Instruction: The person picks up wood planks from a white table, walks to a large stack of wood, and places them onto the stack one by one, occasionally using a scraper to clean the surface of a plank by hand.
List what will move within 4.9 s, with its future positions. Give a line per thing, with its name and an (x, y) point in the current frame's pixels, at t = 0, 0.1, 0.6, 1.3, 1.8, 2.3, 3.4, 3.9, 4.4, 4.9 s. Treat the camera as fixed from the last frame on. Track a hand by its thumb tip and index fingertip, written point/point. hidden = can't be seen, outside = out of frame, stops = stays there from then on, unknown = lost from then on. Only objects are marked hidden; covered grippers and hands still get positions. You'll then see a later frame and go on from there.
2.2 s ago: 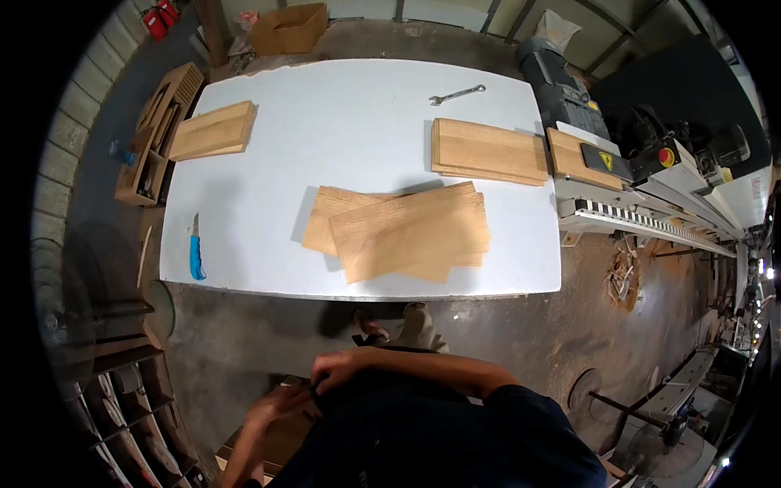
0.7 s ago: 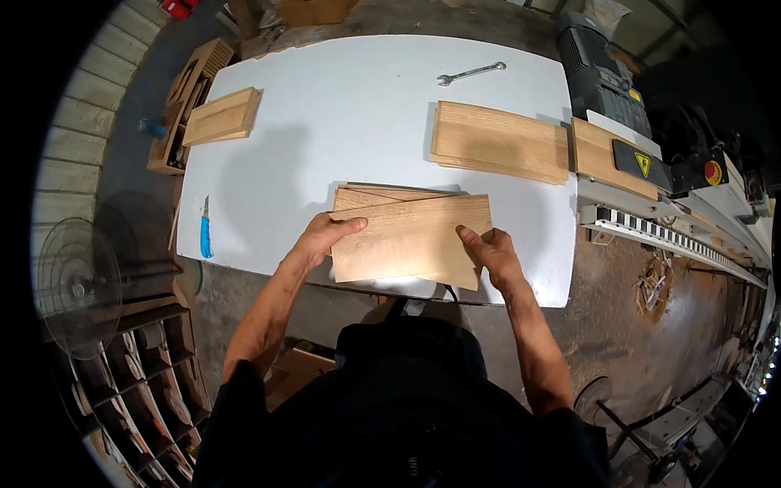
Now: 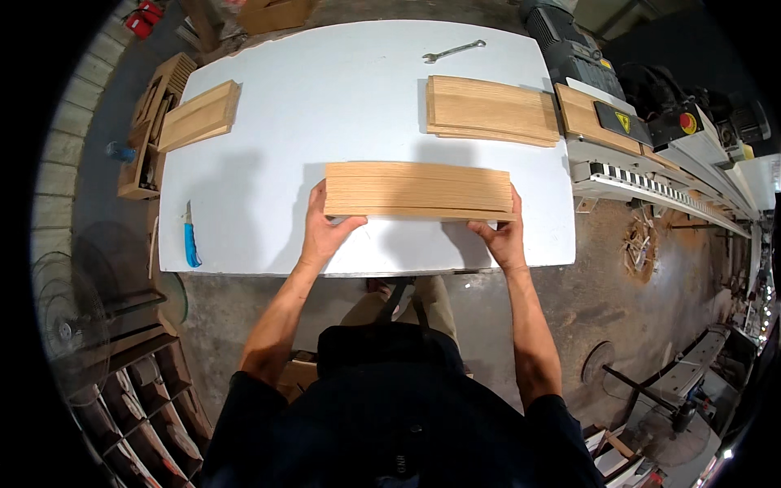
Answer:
thick bundle of wood planks: (417, 190) (419, 190) (420, 186) (419, 198) (429, 215) (306, 401) outside outside outside outside
left hand: (366, 221)/(342, 178) (368, 218)/(335, 169) (364, 212)/(335, 163) (351, 227)/(338, 181) (349, 273)/(308, 226) (341, 430)/(310, 435) outside outside outside outside
right hand: (466, 227)/(501, 181) (467, 227)/(504, 179) (469, 221)/(493, 180) (476, 233)/(500, 187) (489, 213)/(487, 178) (310, 335)/(279, 321) outside outside/(264, 479) outside/(262, 477) outside/(278, 476)

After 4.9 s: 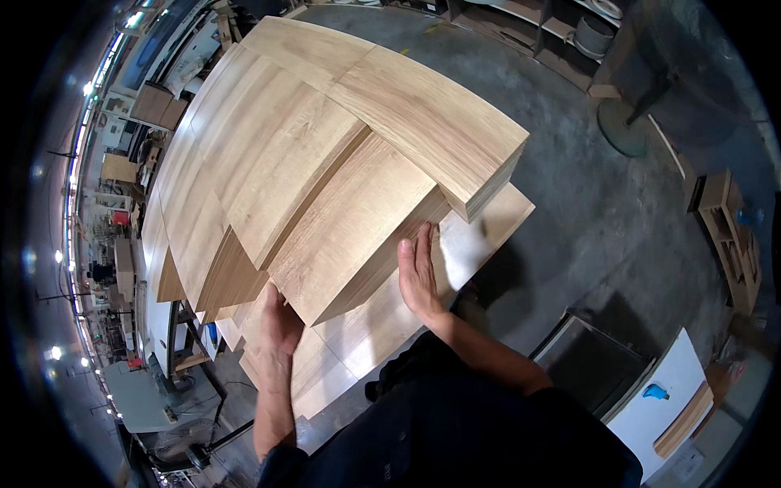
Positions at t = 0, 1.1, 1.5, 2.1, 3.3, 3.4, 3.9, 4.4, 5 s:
thick bundle of wood planks: (356, 229) (369, 287) stops
thin bundle of wood planks: hidden outside outside hidden (336, 272) (340, 258) (342, 231) (352, 225) (352, 223)
left hand: (276, 283)/(297, 276) (472, 391)/(475, 385) (480, 437)/(478, 432) outside/(511, 482) (296, 315)/(298, 294) (294, 306)/(295, 287) (329, 313)/(278, 291) (328, 308)/(280, 286) (331, 301)/(274, 292)
right hand: (406, 239)/(427, 225) outside outside outside (433, 267)/(450, 228) (427, 245)/(439, 219) (423, 201)/(421, 214) (425, 200)/(419, 221) (466, 94)/(463, 105)

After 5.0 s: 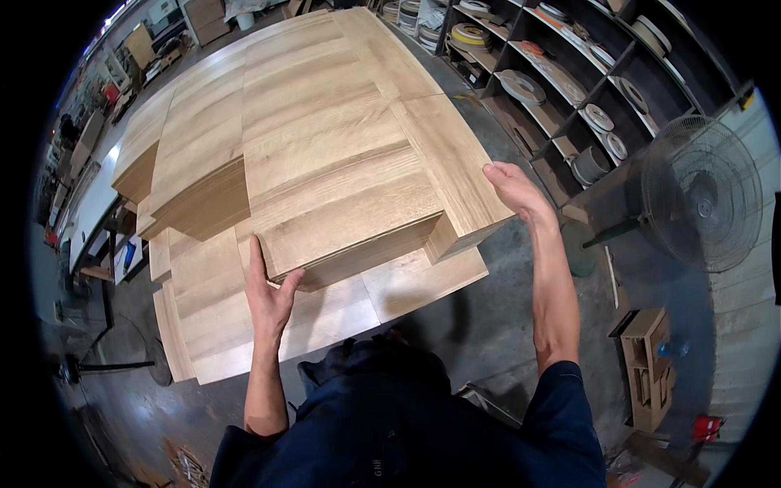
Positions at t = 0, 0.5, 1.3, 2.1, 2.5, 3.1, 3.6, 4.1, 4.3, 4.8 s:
left hand: (300, 272)/(253, 236) (429, 246)/(427, 227) (307, 268)/(259, 237) (244, 239)/(251, 214) (232, 209)/(263, 184) (209, 259)/(202, 235) (418, 358)/(428, 351) outside outside outside
right hand: (490, 166)/(480, 172) (488, 163)/(478, 170) (486, 148)/(471, 153) (486, 149)/(472, 153) (482, 154)/(469, 157) (551, 208)/(539, 201) outside outside outside outside

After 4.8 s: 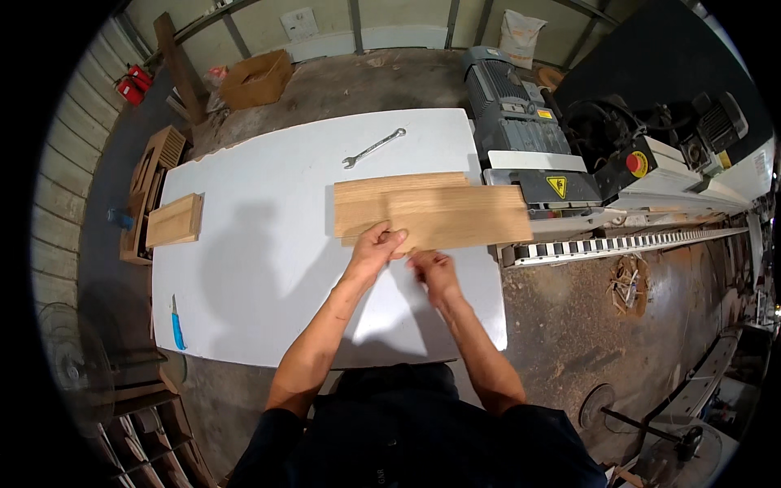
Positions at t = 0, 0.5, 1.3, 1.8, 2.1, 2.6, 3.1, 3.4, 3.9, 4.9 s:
thick bundle of wood planks: (372, 201) (403, 210) (375, 280) (360, 305) (359, 305) (357, 295) (311, 417) outside outside outside
single wood plank: (456, 217) (403, 206) hidden hidden hidden hidden hidden hidden hidden hidden
left hand: (397, 234)/(398, 232) (345, 215)/(332, 215) (333, 292)/(321, 268) (327, 323)/(295, 286) (323, 324)/(293, 287) (321, 324)/(299, 292) (316, 451)/(283, 445) outside outside outside
right hand: (420, 247)/(417, 257) (472, 214)/(477, 216) (435, 291)/(453, 253) (424, 316)/(445, 274) (428, 314)/(443, 275) (432, 300)/(438, 272) (358, 357)/(339, 336) (313, 463)/(283, 453) outside outside

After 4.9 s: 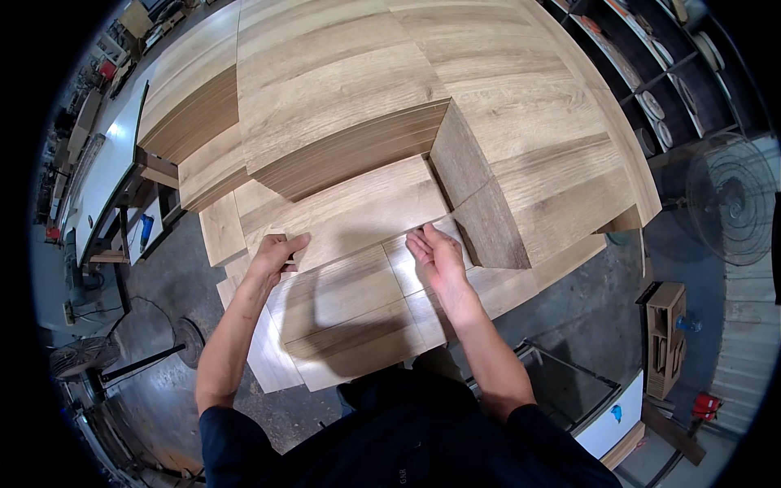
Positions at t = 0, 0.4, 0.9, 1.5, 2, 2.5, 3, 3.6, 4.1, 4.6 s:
thick bundle of wood planks: (356, 213) (372, 207) (379, 204) stops
left hand: (308, 236)/(301, 247) (320, 226)/(312, 238) (412, 271)/(413, 264) (448, 281)/(447, 269) outside outside stops
right hand: (429, 225)/(423, 228) (428, 219)/(424, 219) (430, 233)/(429, 228) (516, 445)/(515, 437) outside outside outside outside outside outside

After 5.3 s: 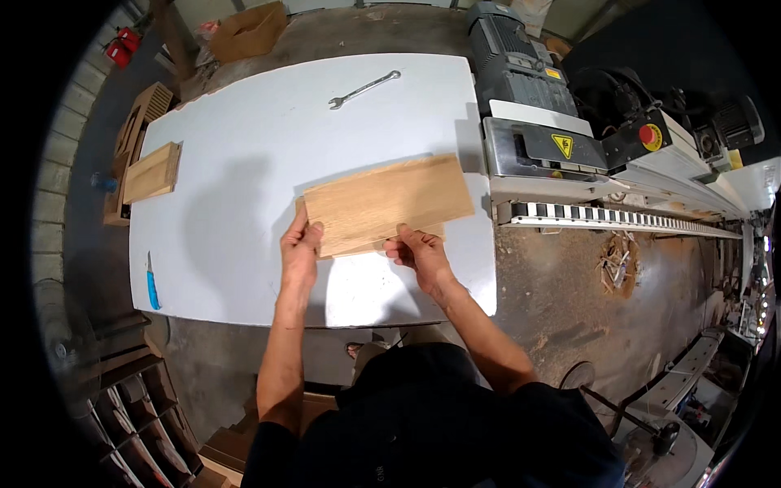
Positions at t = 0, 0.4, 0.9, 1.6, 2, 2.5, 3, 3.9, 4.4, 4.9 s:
small bundle of wood planks: (372, 246) (367, 219) (373, 218) (353, 215) (313, 257) (302, 445) outside outside stops
single wood plank: (388, 204) (367, 216) hidden hidden hidden hidden hidden hidden hidden hidden
left hand: (318, 224)/(309, 201) (337, 228)/(309, 205) (327, 220)/(313, 222) (298, 256)/(276, 238) (280, 305)/(266, 295) (329, 480)/(325, 479) outside outside outside outside
right hand: (397, 234)/(391, 238) (360, 232)/(369, 196) (432, 208)/(440, 205) (426, 206)/(426, 194) (390, 210)/(386, 211) (263, 393)/(260, 391) outside outside outside outside

